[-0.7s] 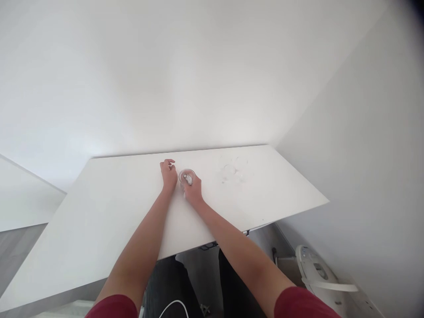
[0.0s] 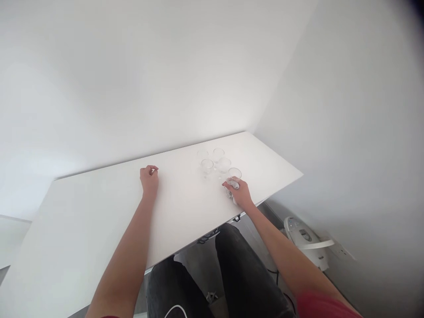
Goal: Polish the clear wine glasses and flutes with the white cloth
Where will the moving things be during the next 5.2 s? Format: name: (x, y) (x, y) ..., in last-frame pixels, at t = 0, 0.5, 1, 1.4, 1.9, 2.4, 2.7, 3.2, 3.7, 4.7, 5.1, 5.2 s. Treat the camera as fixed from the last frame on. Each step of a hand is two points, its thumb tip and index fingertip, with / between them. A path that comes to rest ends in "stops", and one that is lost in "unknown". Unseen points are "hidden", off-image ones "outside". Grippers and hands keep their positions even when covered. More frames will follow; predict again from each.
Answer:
white cloth: (233, 185) (235, 190) (238, 189) (235, 189) (245, 185) (246, 185) (242, 185) (231, 180) (224, 180) (192, 193) (168, 202) (163, 204)
clear wine glass: (233, 179) (233, 180) (229, 180) (229, 180) (229, 180) (229, 180) (229, 180) (226, 179) (220, 181) (183, 194) (156, 204) (149, 206)
clear stemmed glass: (207, 168) (207, 168) (207, 168) (207, 168) (207, 168) (207, 168) (207, 168) (202, 170) (199, 169) (142, 197) (74, 232) (63, 237)
clear champagne flute: (219, 162) (219, 162) (219, 162) (219, 162) (219, 162) (219, 162) (219, 162) (218, 161) (216, 162) (183, 172) (156, 180) (148, 184)
left hand: (156, 167)/(155, 168) (156, 169)/(154, 168) (164, 177)/(160, 174) (165, 208)/(161, 200) (162, 217)/(160, 208) (164, 218)/(161, 209) (171, 214)/(172, 205) (201, 187)/(197, 174) (201, 187)/(200, 177) (153, 216)/(149, 204) (100, 244)/(97, 226) (91, 247)/(91, 229)
right hand: (226, 183)/(226, 184) (230, 191)/(229, 185) (230, 189)/(231, 189) (229, 191)/(229, 189) (239, 187)/(238, 183) (242, 186)/(234, 176) (234, 191)/(228, 174) (224, 191)/(218, 172) (220, 191)/(213, 173) (188, 206)/(184, 192) (162, 215)/(160, 200) (156, 218)/(155, 202)

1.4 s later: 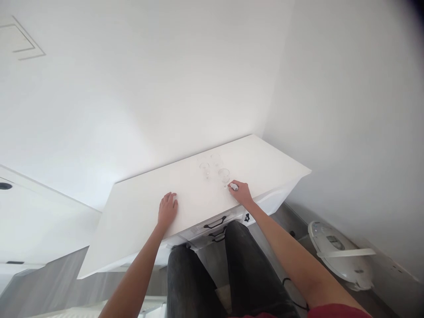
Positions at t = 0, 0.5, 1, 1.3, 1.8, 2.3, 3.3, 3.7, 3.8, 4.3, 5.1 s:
white cloth: (234, 186) (244, 183) (244, 183) (240, 183) (231, 179) (225, 180) (198, 190) (180, 196) (177, 198) (155, 207) (154, 210)
clear wine glass: (224, 177) (224, 177) (224, 177) (224, 177) (223, 177) (219, 179) (190, 190) (171, 197) (167, 198) (144, 209) (132, 214)
clear stemmed glass: (205, 170) (205, 170) (205, 170) (205, 170) (204, 171) (204, 171) (163, 192) (125, 211) (120, 214) (116, 214) (113, 213)
clear champagne flute: (215, 162) (215, 162) (215, 162) (215, 162) (217, 163) (216, 164) (190, 174) (171, 180) (166, 182) (144, 191) (132, 198)
left hand: (178, 201)/(176, 195) (176, 207)/(174, 200) (177, 207)/(175, 201) (182, 204)/(182, 198) (205, 185)/(202, 175) (207, 185)/(206, 178) (171, 207)/(168, 198) (138, 221)/(137, 211) (134, 223)/(133, 212) (132, 223)/(129, 214) (123, 220)/(122, 215)
right hand: (228, 188)/(230, 187) (238, 185)/(238, 181) (241, 184)/(234, 175) (232, 188)/(228, 174) (225, 188)/(220, 173) (221, 189)/(216, 174) (194, 199)/(192, 189) (176, 205)/(176, 195) (172, 207)/(172, 197) (150, 217)/(152, 206) (149, 218)/(146, 206)

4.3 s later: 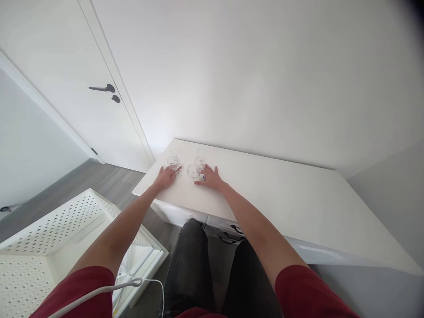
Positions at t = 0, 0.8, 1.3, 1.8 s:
white cloth: (202, 177) (202, 178) (230, 184) (233, 183)
clear wine glass: (193, 172) (182, 170) stops
clear champagne flute: (201, 158) (189, 157) stops
left hand: (179, 177)/(180, 168) (175, 170)/(175, 166) (162, 174)/(163, 174) (178, 170)/(187, 174)
right hand: (195, 182)/(199, 174) (196, 183)/(196, 171) (230, 175)/(229, 174) (238, 172)/(232, 173)

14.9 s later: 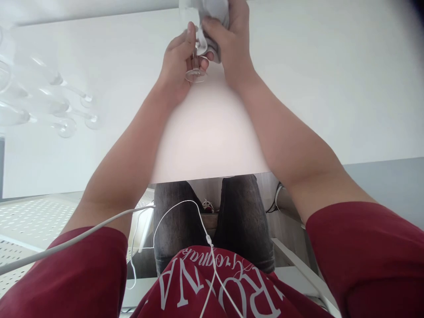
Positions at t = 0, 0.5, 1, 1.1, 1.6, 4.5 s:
white cloth: (214, 25) (210, 28) (207, 32) (208, 31) (197, 27) (210, 40)
clear wine glass: (194, 37) (192, 39) (191, 41) stops
right hand: (209, 29)/(204, 8) (212, 7)/(208, 0) (207, 8)/(202, 1) (211, 4)/outside (203, 28)/(194, 9) (208, 14)/(207, 2)

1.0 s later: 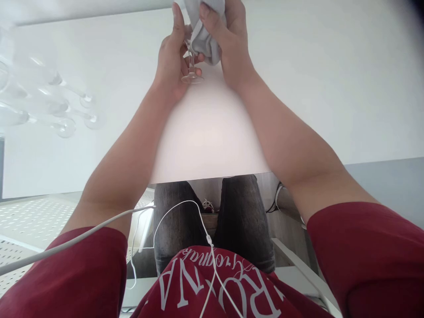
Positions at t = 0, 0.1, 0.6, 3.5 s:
white cloth: (206, 31) (207, 29) (197, 25) (209, 39)
right hand: (206, 6)/outside (210, 2)/outside (202, 26)/(193, 8) (207, 12)/outside

